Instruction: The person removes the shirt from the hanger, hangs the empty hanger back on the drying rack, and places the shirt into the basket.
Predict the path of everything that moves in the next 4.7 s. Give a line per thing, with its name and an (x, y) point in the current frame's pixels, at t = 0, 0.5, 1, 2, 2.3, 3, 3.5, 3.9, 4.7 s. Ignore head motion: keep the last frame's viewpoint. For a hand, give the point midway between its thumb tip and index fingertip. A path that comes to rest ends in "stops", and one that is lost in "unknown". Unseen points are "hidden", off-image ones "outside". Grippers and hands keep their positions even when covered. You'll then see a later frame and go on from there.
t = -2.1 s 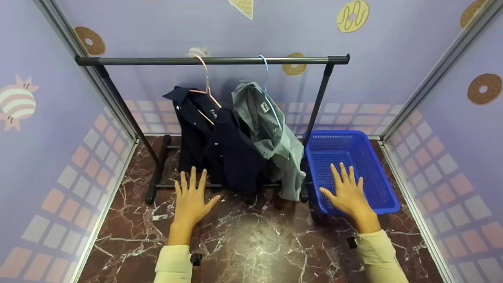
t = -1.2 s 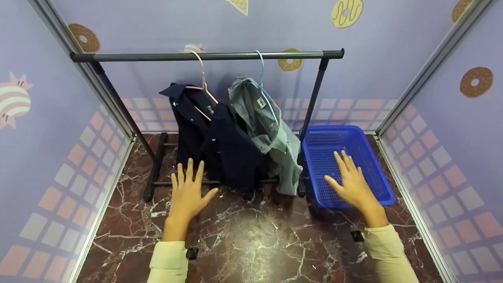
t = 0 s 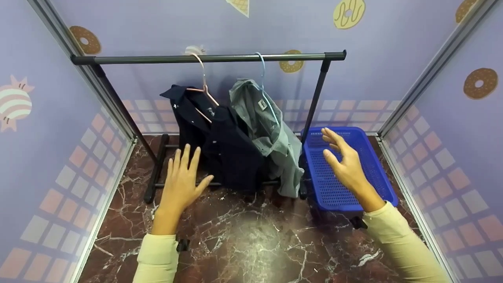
left hand: (203, 159) (201, 150) (196, 142) (194, 131) (192, 126) (190, 119) (189, 116) (188, 114) (180, 102)
right hand: (321, 137) (312, 131) (294, 133) (244, 126) (236, 121) (228, 117) (227, 118) (231, 118) (245, 121)

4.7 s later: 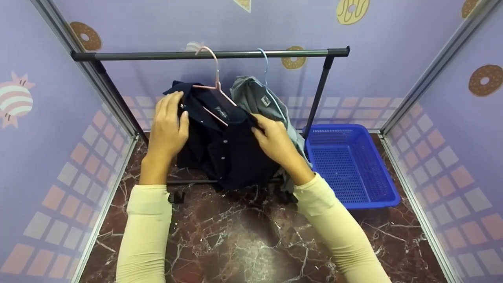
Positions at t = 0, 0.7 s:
navy blue shirt: (226, 145) (234, 157)
pink hanger: (217, 98) (226, 118)
right hand: (247, 118) (260, 136)

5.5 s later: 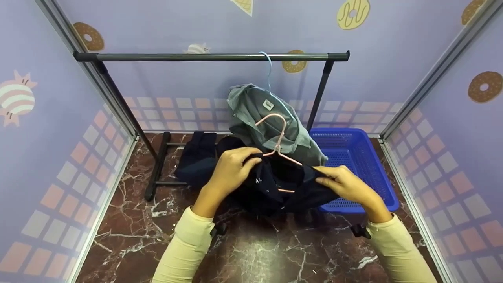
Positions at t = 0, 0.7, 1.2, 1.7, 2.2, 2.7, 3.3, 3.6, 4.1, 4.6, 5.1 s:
pink hanger: (275, 161) (272, 161) (273, 162) (271, 161) (264, 158) (259, 156) (255, 154) (254, 153) (255, 153) (258, 155) (258, 156)
left hand: (259, 153) (265, 150) (266, 151) (262, 150) (257, 148) (251, 146) (247, 145) (246, 144) (247, 145) (250, 147) (251, 148)
right hand: (309, 173) (307, 173) (304, 165) (305, 167) (314, 168) (320, 168) (323, 168) (325, 169) (325, 175) (317, 183) (311, 188)

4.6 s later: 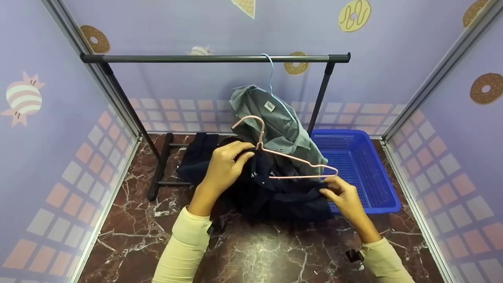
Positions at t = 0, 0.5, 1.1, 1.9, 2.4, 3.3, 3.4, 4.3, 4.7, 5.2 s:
navy blue shirt: (255, 187) (255, 189) (256, 188) (258, 190) (257, 190) (251, 189) (249, 189) (247, 189) stops
pink hanger: (259, 156) (260, 157) (263, 157) (267, 159) (270, 159) (278, 157) (279, 157) (295, 158) (303, 158) (296, 160)
left hand: (252, 147) (252, 148) (256, 148) (260, 149) (262, 149) (250, 146) (248, 147) (234, 153) (232, 157) (239, 170)
right hand: (318, 184) (312, 189) (329, 177) (313, 176) (305, 178) (311, 177) (313, 177) (331, 179) (337, 181) (330, 184)

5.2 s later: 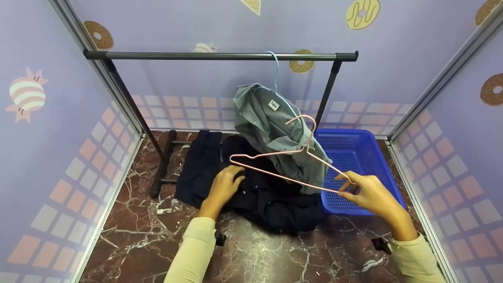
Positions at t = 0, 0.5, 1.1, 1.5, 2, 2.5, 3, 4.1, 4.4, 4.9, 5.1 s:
pink hanger: (300, 160) (296, 157) (294, 155) (294, 154) (292, 157) (289, 159) (289, 160) (272, 131) (267, 117) (242, 105) (234, 101)
left hand: (242, 169) (242, 168) (219, 145) (201, 119) (182, 80) (173, 58) (165, 55) stops
right hand: (334, 185) (327, 184) (323, 182) (323, 183) (321, 185) (320, 188) (319, 189) (303, 165) (299, 155) (283, 146) (276, 141)

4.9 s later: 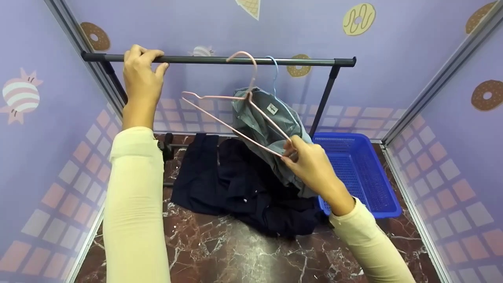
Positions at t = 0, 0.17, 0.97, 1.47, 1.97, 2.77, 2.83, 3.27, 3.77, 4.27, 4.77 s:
pink hanger: (242, 108) (233, 104) (212, 94) (203, 98) (200, 101) (199, 102) (198, 107) stops
left hand: (164, 56) (164, 55) (164, 55) (164, 55) (164, 56) (163, 56) (163, 56) (163, 58) (160, 86) (164, 127) (183, 149)
right hand: (282, 150) (275, 145) (250, 127) (242, 127) (239, 135) (244, 147) (245, 148) (258, 159) (270, 178) (277, 194) (277, 200)

